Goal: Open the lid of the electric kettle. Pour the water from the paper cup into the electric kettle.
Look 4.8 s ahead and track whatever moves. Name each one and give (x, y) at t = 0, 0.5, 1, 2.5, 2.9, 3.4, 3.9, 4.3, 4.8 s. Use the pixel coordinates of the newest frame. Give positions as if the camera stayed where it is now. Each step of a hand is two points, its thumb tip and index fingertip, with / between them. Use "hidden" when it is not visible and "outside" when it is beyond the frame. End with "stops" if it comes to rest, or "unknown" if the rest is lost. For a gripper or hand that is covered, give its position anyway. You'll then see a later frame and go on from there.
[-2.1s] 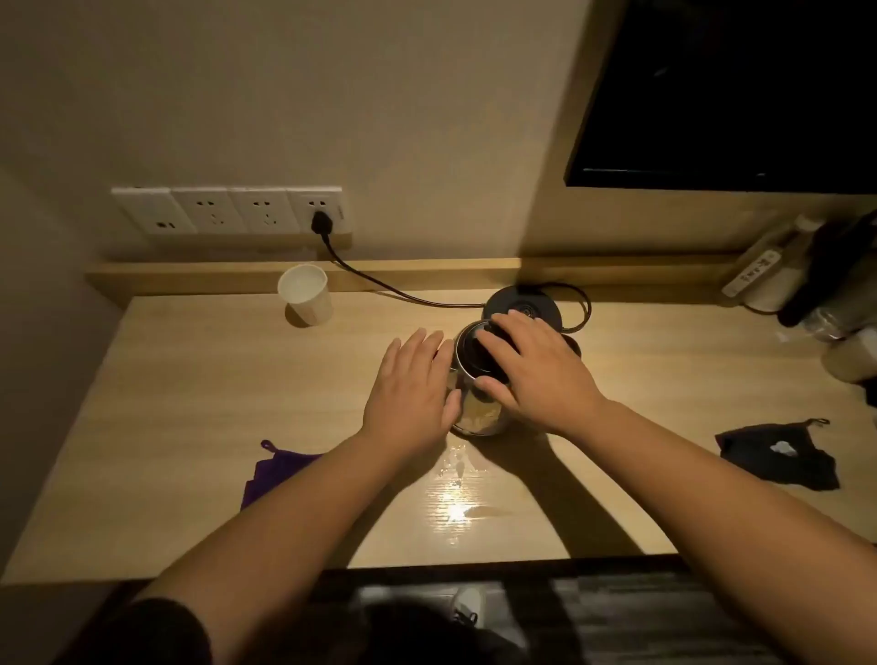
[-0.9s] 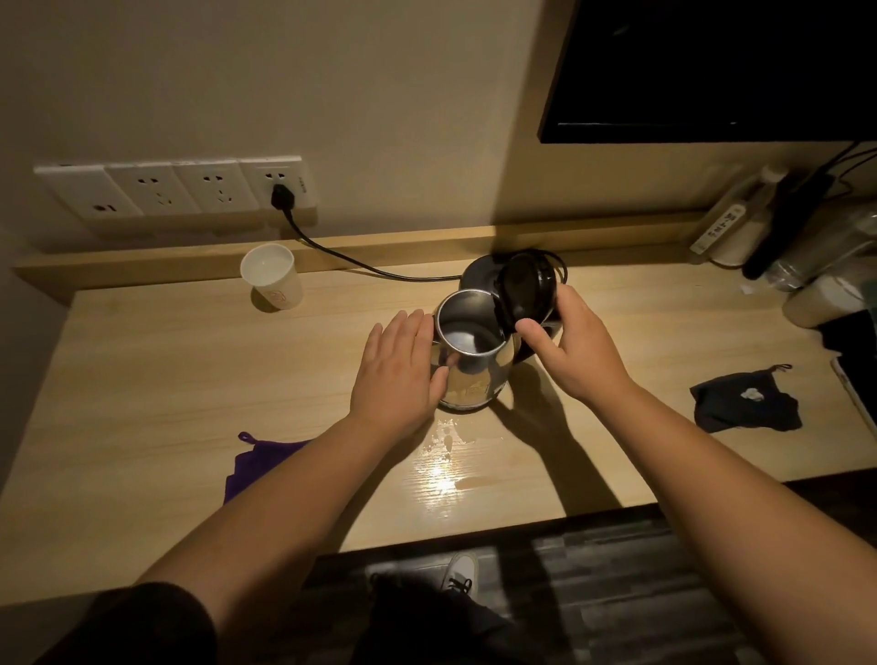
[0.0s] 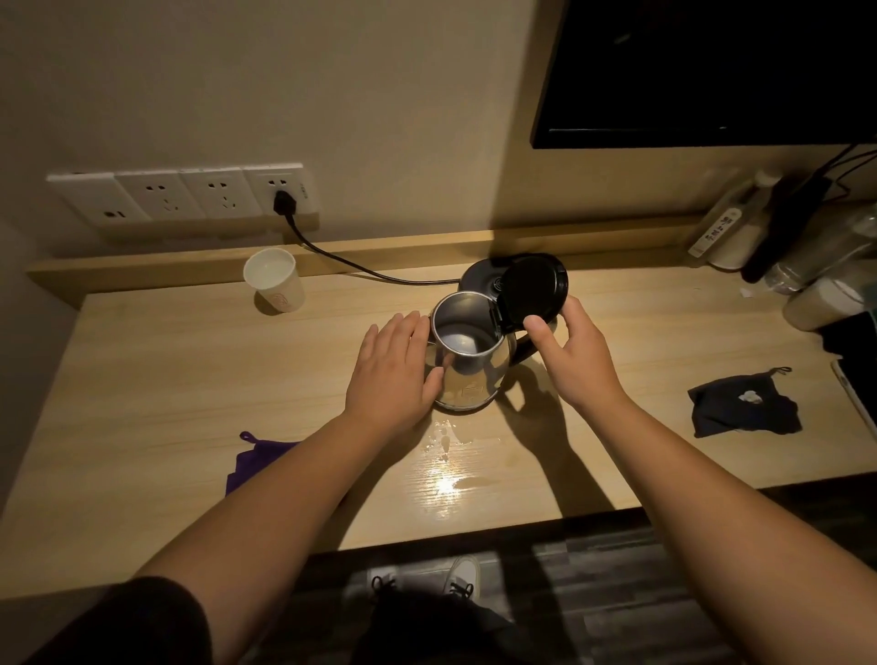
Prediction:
white paper cup: (274, 280) (274, 280) (274, 280) (274, 280) (274, 277) (276, 277) (289, 280) (326, 264) (409, 253)
left hand: (438, 361)/(423, 315) (437, 364)/(421, 317) (409, 398)/(382, 347) (276, 334)/(247, 303) (298, 303)/(258, 273) (299, 295)/(258, 264) (308, 300)/(274, 266) (340, 291)/(313, 241) (405, 287)/(410, 225)
right hand: (530, 316)/(530, 301) (536, 330)/(552, 296) (480, 435)/(498, 381) (317, 394)/(340, 367) (321, 393)/(345, 365) (326, 397)/(347, 367) stops

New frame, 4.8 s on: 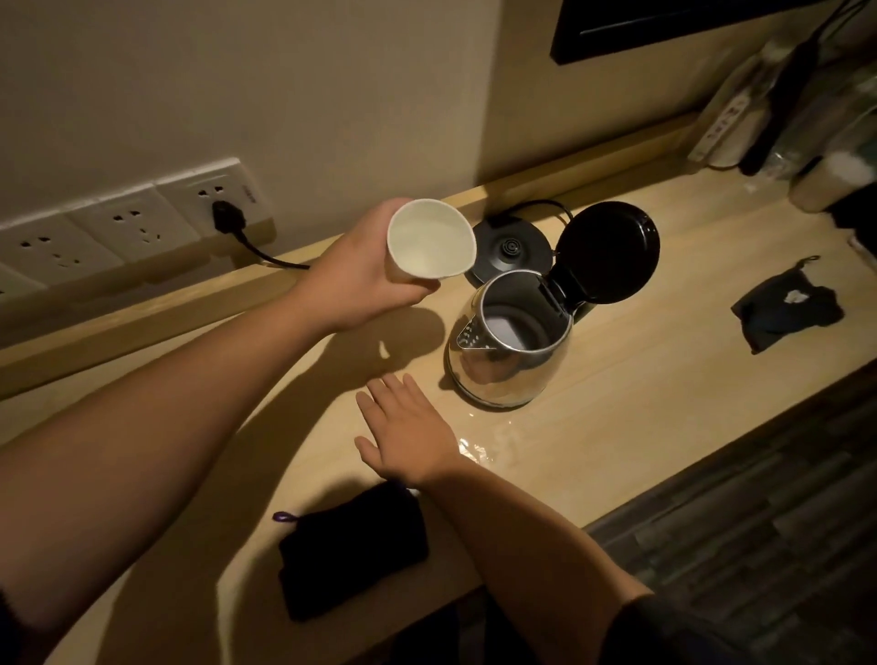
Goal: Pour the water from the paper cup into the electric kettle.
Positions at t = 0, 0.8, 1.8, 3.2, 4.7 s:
white paper cup: (429, 243) (478, 256) (486, 258) (494, 259) (506, 259)
left hand: (436, 288)/(418, 205) (472, 296)/(484, 216) (472, 292)/(496, 220) (469, 294)/(509, 217) (474, 275)/(537, 203)

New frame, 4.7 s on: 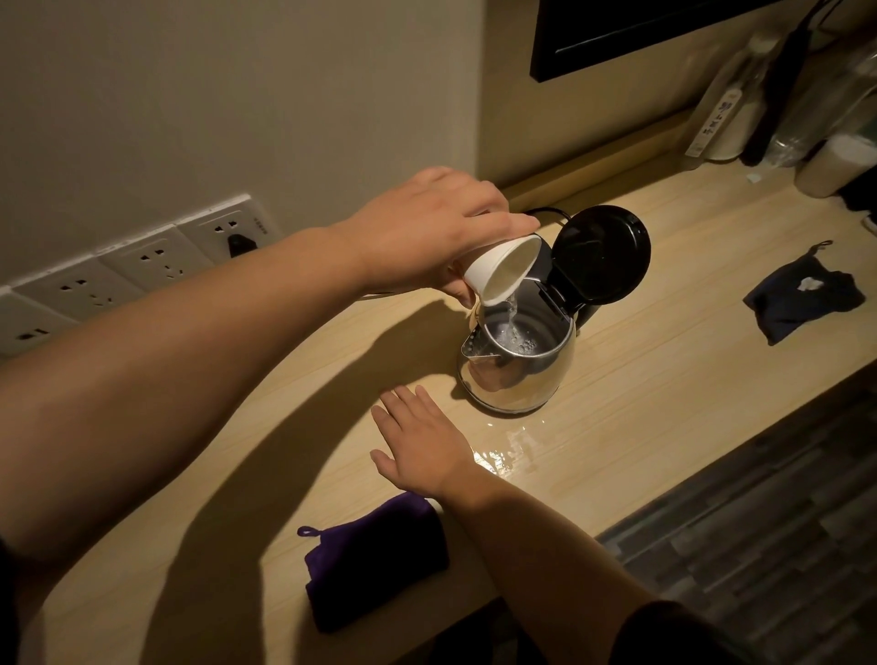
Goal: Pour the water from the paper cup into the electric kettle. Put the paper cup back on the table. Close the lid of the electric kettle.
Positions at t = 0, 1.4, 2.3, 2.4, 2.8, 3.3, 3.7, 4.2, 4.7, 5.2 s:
white paper cup: (502, 269) (511, 249) (258, 381) (265, 378) (267, 348) (272, 333) (272, 340) stops
left hand: (473, 287)/(527, 213) (498, 289)/(527, 193) (297, 399)/(221, 359) (303, 400)/(231, 357) (288, 374)/(245, 334) (291, 363)/(248, 330) (279, 421)/(248, 397) (320, 476)/(290, 428) (419, 469)/(390, 413) (507, 391)/(474, 343)
right hand: (376, 447)/(378, 400) (377, 451)/(383, 408) (293, 369)/(278, 378) (296, 364)/(281, 373) (292, 332)/(274, 341) (290, 313)/(280, 324) (312, 349)/(326, 331) (377, 463)/(387, 416) (493, 458)/(488, 414) (669, 293)/(638, 290)

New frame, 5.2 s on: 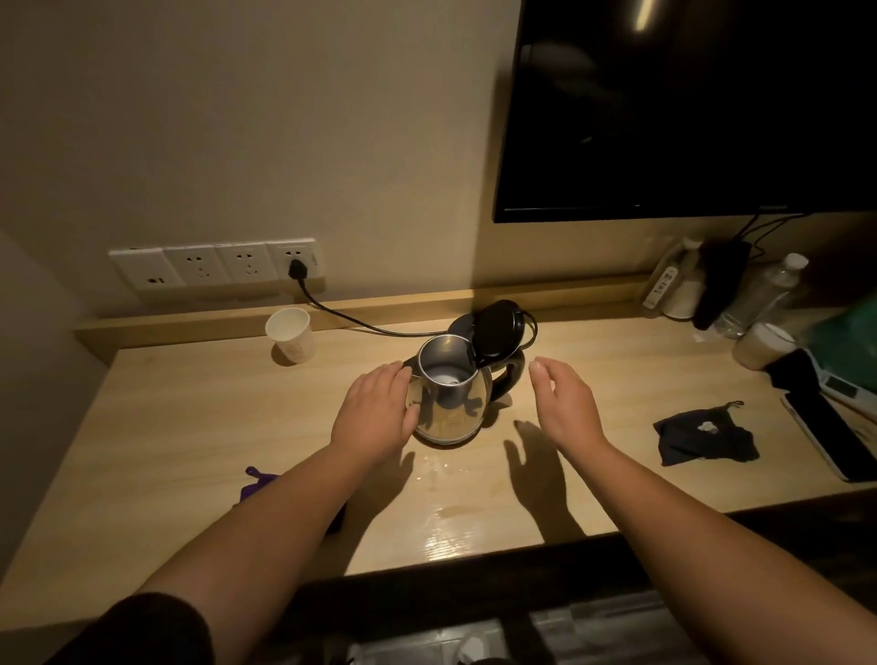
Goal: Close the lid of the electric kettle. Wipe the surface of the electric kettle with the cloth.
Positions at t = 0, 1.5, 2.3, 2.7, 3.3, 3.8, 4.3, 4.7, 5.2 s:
purple cloth: (262, 487) (262, 487) (262, 487) (262, 487) (301, 502) (297, 521) (317, 481) (352, 408) (368, 374)
left hand: (417, 401)/(408, 364) (416, 405)/(413, 354) (395, 410)/(391, 361) (300, 506)/(292, 472) (308, 512)/(302, 472) (310, 542)/(304, 502) (315, 490)/(314, 472) (345, 416)/(338, 393) (361, 383)/(349, 367)
right hand: (533, 364)/(526, 363) (437, 362)/(435, 352) (431, 364)/(434, 338) (397, 465)/(390, 450) (324, 526)/(328, 488) (328, 549)/(329, 511) (412, 466)/(424, 450) (508, 326)/(532, 344) (442, 324)/(468, 313)

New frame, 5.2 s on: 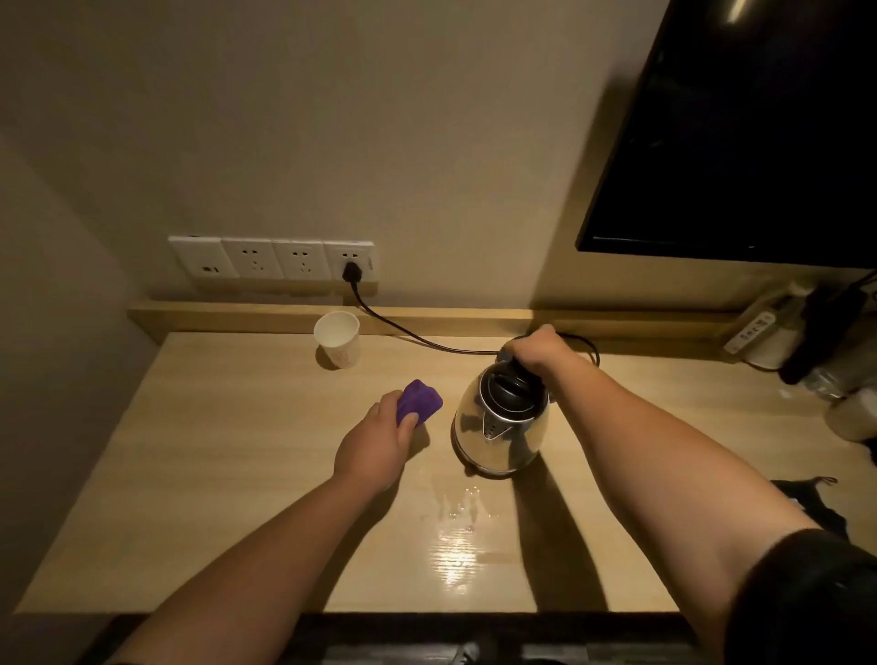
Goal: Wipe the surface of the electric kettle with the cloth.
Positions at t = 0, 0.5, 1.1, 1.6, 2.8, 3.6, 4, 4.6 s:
steel electric kettle with black lid: (503, 418) (491, 429) (514, 427) (526, 429) (503, 427) (507, 423) (507, 430) (505, 422)
purple cloth: (418, 402) (429, 383) (460, 372) (511, 375) (460, 371) (452, 374) (458, 385) (464, 399)
left hand: (410, 409)/(398, 388) (425, 388)/(413, 374) (452, 377)/(456, 351) (519, 403)/(519, 368) (453, 368)/(453, 366) (449, 389)/(447, 370) (455, 417)/(456, 390) (457, 432)/(460, 402)
right hand: (502, 353)/(530, 342) (483, 364)/(497, 342) (524, 363)/(531, 328) (541, 357)/(545, 333) (535, 358)/(537, 333) (544, 356)/(548, 333) (554, 377)/(556, 359) (555, 374)/(561, 361)

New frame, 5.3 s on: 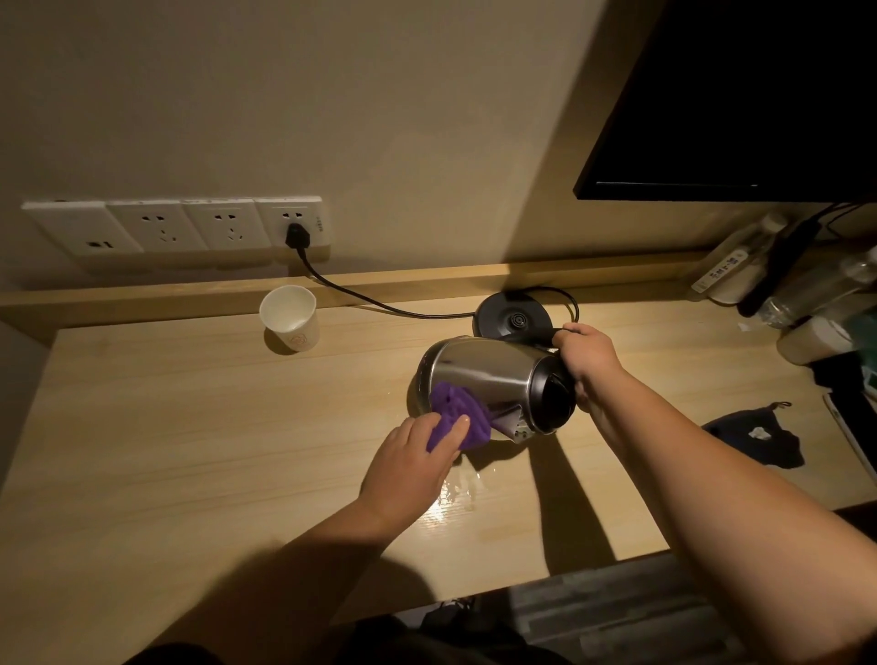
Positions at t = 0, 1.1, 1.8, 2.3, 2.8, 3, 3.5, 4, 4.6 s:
steel electric kettle with black lid: (493, 389) (496, 396) (498, 380) (495, 379) (477, 382) (468, 381) (458, 390) (469, 372) (507, 389)
purple cloth: (460, 415) (450, 339) (424, 395) (459, 442) (372, 444) (369, 438) (366, 420) (382, 395) (495, 342)
left hand: (446, 463)/(456, 418) (443, 330)/(447, 327) (428, 417)/(426, 410) (453, 446)/(454, 442) (373, 425)/(375, 418) (369, 418)/(372, 412) (365, 401)/(367, 394) (382, 376)/(381, 366) (493, 365)/(490, 339)
right hand: (554, 339)/(556, 324) (543, 331)/(538, 301) (552, 327)/(550, 309) (561, 338)/(552, 333) (539, 337)/(533, 342) (531, 326)/(524, 342) (489, 381)/(506, 355) (522, 352)/(530, 378) (574, 384)/(556, 408)

